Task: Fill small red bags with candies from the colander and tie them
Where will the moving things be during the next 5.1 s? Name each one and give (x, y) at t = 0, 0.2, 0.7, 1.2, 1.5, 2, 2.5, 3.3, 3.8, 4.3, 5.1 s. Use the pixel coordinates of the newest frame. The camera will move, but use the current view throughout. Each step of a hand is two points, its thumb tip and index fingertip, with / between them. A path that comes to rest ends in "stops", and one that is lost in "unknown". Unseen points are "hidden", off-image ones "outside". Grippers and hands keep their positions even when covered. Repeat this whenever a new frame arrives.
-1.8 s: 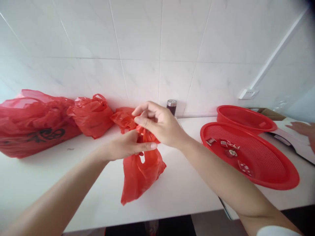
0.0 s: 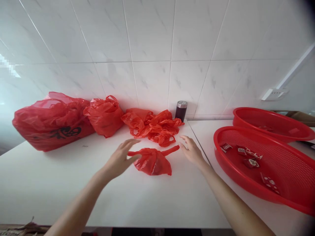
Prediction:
small red plastic bag: (153, 162) (156, 164) (122, 169) (45, 183) stops
small red plastic bag: (160, 134) (160, 134) (163, 131) (161, 139) (171, 159) (150, 171) (153, 202) (162, 188) (166, 189) (174, 198) (172, 189)
red plastic colander: (267, 167) (267, 167) (267, 167) (267, 167) (267, 167) (267, 167) (267, 167) (271, 165) (244, 162) stops
handful of red and white wrapped candies: (251, 162) (251, 162) (251, 162) (251, 162) (251, 162) (251, 162) (251, 162) (251, 162) (251, 162) (234, 157) (200, 148)
left hand: (140, 156)/(142, 144) (152, 166)/(158, 153) unknown
right hand: (180, 142)/(180, 138) (174, 136)/(173, 135) (174, 134)/(173, 134) (167, 127)/(165, 132) (187, 128)/(179, 124) (187, 167)/(176, 161) (171, 194)/(159, 190) (242, 179)/(241, 168) (207, 138)/(207, 131) unknown

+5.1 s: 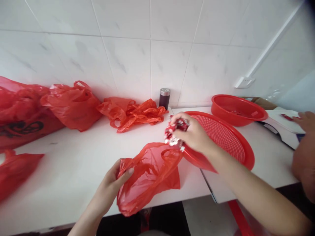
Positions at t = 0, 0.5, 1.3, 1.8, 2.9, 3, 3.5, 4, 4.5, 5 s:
small red plastic bag: (149, 176) (139, 180) (117, 172) (107, 185) (118, 166) (117, 167) (119, 175) (127, 175) (132, 173) (134, 172)
handful of red and white wrapped candies: (176, 133) (147, 173) hidden hidden hidden hidden hidden hidden hidden hidden
left hand: (134, 166)/(134, 165) (96, 160)/(95, 173) (45, 156)/(52, 159) (113, 167)/(120, 132) (86, 131)/(91, 143) (96, 132)/(101, 143) (115, 144)/(121, 153) (117, 151)/(126, 145) (101, 170)/(109, 176) (120, 158)/(123, 162)
right hand: (172, 133)/(171, 128) (167, 164)/(170, 169) (175, 119)/(175, 119) (123, 138)/(123, 139) (153, 158)/(152, 162) (151, 152)/(148, 150) (116, 166)/(115, 161) (124, 151)/(119, 150) (155, 145)/(157, 151) (140, 161)/(140, 154)

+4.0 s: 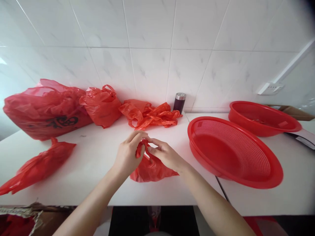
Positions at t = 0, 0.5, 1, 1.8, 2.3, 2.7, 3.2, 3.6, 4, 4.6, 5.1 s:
small red plastic bag: (150, 167) (151, 168) (152, 168) (153, 156) (153, 163) (152, 163) (151, 162) (148, 164) (145, 162) (106, 155) (66, 163)
left hand: (141, 145)/(150, 141) (125, 161)/(130, 167) (139, 154)/(141, 158) (140, 144)/(141, 146) (144, 150)/(144, 154) (140, 148)/(142, 153) (139, 150)/(139, 152) (134, 153)/(134, 159) (116, 153)/(116, 150) (103, 150)/(100, 148) (132, 153)/(132, 151)
right hand: (149, 146)/(144, 145) (173, 145)/(174, 151) (157, 158)/(157, 152) (160, 145)/(160, 141) (163, 150)/(163, 142) (170, 148)/(166, 141) (167, 152)/(160, 143) (164, 149)/(162, 148) (167, 145)/(164, 146) (168, 147)/(168, 142) (171, 138)/(170, 136)

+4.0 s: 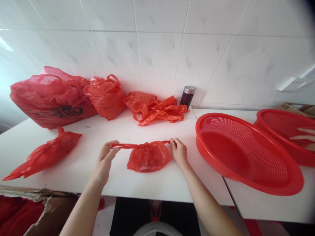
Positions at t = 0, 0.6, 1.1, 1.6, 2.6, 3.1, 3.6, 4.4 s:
small red plastic bag: (149, 157) (108, 148) (70, 153) stops
small red plastic bag: (157, 115) (157, 115) (157, 115) (152, 118) (151, 144) (149, 142) (155, 144) (169, 181)
red plastic colander: (289, 134) (289, 134) (289, 134) (289, 134) (289, 134) (289, 134) (289, 134) (282, 162)
left hand: (120, 146)/(120, 144) (106, 142)/(104, 140) (136, 147)/(136, 145) (143, 141)/(141, 137) (141, 158)/(141, 159) (146, 154)/(146, 151) (137, 152)/(146, 145) (145, 161)/(150, 152)
right hand: (172, 140)/(169, 142) (173, 143)/(173, 138) (177, 134)/(176, 131) (161, 135)/(159, 134) (164, 137)/(163, 138) (170, 137)/(169, 144) (176, 152)/(170, 149) (228, 150)/(229, 151)

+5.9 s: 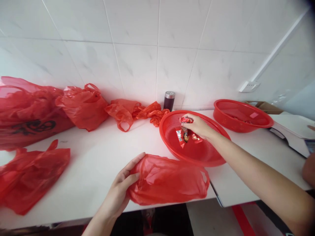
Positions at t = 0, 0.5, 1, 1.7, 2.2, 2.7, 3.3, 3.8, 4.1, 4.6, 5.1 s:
small red plastic bag: (167, 181) (157, 179) (153, 184) (132, 178) (152, 163) (147, 169) (145, 183) (143, 188) (141, 185) (136, 177) (139, 178)
handful of red and gold wrapped candies: (187, 133) (144, 179) (145, 182) hidden hidden hidden hidden hidden hidden hidden hidden
left hand: (140, 173)/(142, 156) (134, 165)/(134, 151) (116, 187)/(116, 189) (72, 155)/(78, 154) (95, 155)/(93, 143) (100, 158)/(104, 152) (141, 154)/(142, 124) (148, 169)/(154, 148) (136, 139)/(142, 155) (137, 159)/(142, 160) (129, 153)/(136, 148)
right hand: (183, 127)/(182, 126) (145, 180)/(139, 174) (183, 170)/(175, 160) (194, 127)/(194, 123) (186, 123)/(184, 118) (181, 154)/(173, 151) (141, 167)/(134, 140) (145, 150)/(143, 146) (144, 138)/(137, 133) (143, 142)/(137, 134) (142, 145)/(145, 153)

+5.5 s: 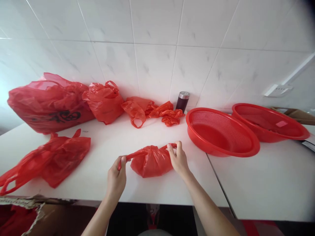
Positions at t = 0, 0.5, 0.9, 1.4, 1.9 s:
left hand: (124, 158)/(129, 161) (139, 143)/(141, 146) (141, 144)/(142, 146) (135, 151)/(136, 153) (130, 147)/(134, 141)
right hand: (168, 146)/(171, 148) (169, 146)/(170, 147) (168, 149)/(167, 148) (170, 154)/(169, 152) (166, 151)/(173, 148)

